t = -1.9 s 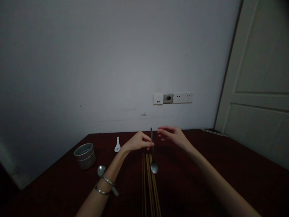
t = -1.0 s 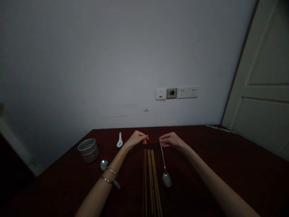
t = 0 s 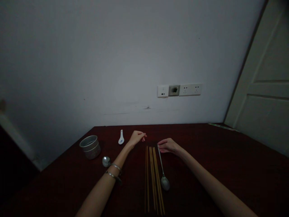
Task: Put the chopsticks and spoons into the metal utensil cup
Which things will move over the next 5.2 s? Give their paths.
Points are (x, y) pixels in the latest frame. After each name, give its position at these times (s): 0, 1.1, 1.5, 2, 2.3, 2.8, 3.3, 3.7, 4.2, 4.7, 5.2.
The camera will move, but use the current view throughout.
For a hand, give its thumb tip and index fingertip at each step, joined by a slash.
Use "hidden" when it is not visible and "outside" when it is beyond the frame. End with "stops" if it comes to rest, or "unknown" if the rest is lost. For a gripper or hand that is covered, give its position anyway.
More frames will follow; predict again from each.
shorter metal spoon with broad handle: (112, 169) (112, 169) (112, 169) (112, 169) (112, 169) (115, 174) (125, 150) (159, 140) (170, 144) (168, 158) (165, 164)
left hand: (146, 133)/(147, 137) (145, 137)/(146, 141) (145, 129)/(146, 133) (131, 153)/(132, 155) (108, 171)/(112, 170) (112, 173)/(111, 174) (125, 152)/(125, 152) (162, 140)/(160, 139) (173, 142)/(171, 141) (145, 128)/(145, 133) (142, 134)/(142, 139)
right hand: (157, 147)/(158, 145) (159, 149)/(158, 148) (167, 142)/(167, 138) (169, 143)/(167, 140) (169, 144)/(167, 140) (169, 143)/(168, 140) (169, 143)/(167, 139) (167, 121)/(166, 119) (167, 123)/(168, 122) (164, 138)/(164, 137) (161, 145)/(161, 144)

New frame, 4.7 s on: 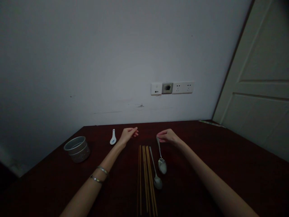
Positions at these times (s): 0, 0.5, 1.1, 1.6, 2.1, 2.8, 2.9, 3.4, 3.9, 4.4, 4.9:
shorter metal spoon with broad handle: (161, 156) (158, 162) stops
white ceramic soup spoon: (113, 137) (113, 137) (113, 137) (113, 137) (113, 137) (113, 137) (113, 137) (113, 138) (126, 132) (148, 147) (160, 146)
left hand: (138, 127)/(138, 132) (134, 133)/(135, 138) (134, 135)/(135, 139) (134, 135)/(135, 140) (132, 132)/(134, 137) (115, 133)/(114, 134) (114, 131)/(112, 134) (118, 132)/(112, 136) (130, 125)/(125, 130) (154, 137)/(149, 141) (143, 144)/(139, 149)
right hand: (157, 137)/(157, 136) (154, 144)/(155, 143) (154, 147)/(155, 147) (153, 147)/(155, 147) (161, 137)/(162, 141) (165, 136)/(165, 140) (165, 136)/(165, 140) (165, 136)/(165, 140) (164, 135)/(163, 138) (150, 133)/(148, 133) (159, 135)/(159, 136)

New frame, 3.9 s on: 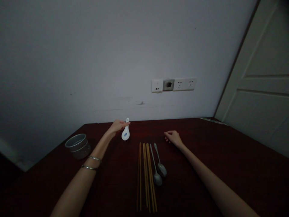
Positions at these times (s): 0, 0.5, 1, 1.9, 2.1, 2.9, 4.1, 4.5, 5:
white ceramic soup spoon: (126, 130) (148, 145) (161, 144) (163, 153) stops
left hand: (130, 123)/(126, 128) (154, 135)/(150, 139) (144, 142)/(139, 147) (142, 152)/(136, 157) (142, 152)/(136, 157) (142, 151)/(138, 156) (141, 153)/(139, 157) (142, 153)/(138, 157) (139, 150)/(137, 156)
right hand: (165, 133)/(164, 136) (150, 131)/(149, 130) (160, 132)/(159, 134) (159, 141)/(160, 142) (160, 141)/(159, 142) (167, 133)/(167, 137) stops

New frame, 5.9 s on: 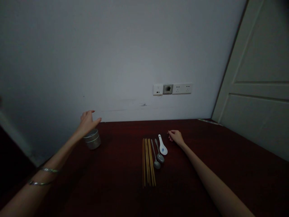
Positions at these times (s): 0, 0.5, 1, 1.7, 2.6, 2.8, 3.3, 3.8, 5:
metal utensil cup: (92, 139) (92, 139) (92, 140) (103, 132) (149, 127) stops
left hand: (100, 118)/(95, 111) (87, 135)/(80, 126) (94, 139)/(84, 127) (105, 130)/(99, 123) (151, 126)/(147, 116) (151, 127)/(147, 117) (150, 129)/(142, 116) (141, 142)/(139, 143) (146, 147)/(142, 148)

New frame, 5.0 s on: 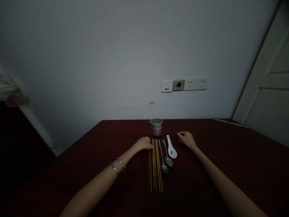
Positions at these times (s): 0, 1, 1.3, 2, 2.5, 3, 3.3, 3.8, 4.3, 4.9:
pair of reddish-brown chopsticks: (150, 166) (156, 138) (160, 137) (160, 134) stops
left hand: (153, 148)/(149, 148) (160, 119)/(156, 120) (163, 120)/(159, 120) (166, 124)/(166, 127) (166, 124)/(165, 128) stops
right hand: (177, 134)/(176, 137) (161, 113)/(159, 115) (160, 113)/(158, 117) (160, 110)/(160, 115) (159, 112)/(159, 115) (159, 113)/(159, 112) (161, 115)/(160, 103) (160, 116)/(158, 105) stops

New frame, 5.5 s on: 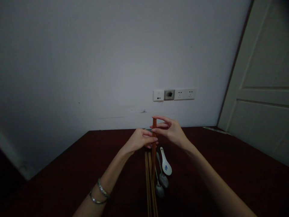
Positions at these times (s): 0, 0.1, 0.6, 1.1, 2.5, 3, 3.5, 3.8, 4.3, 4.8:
pair of reddish-brown chopsticks: (154, 153) (154, 153) (153, 153) (153, 153) (146, 114) (145, 124) (146, 127) stops
left hand: (159, 139)/(158, 142) (159, 139)/(159, 142) (158, 140)/(158, 142) (158, 140)/(158, 142) (148, 109)/(148, 111) (147, 119)/(147, 120) (148, 122)/(148, 123) (147, 122)/(148, 123) (147, 124)/(148, 124) (149, 126)/(148, 126)
right hand: (154, 131)/(152, 118) (154, 131)/(152, 118) (154, 130)/(152, 116) (156, 128)/(153, 120) (177, 138)/(176, 138) stops

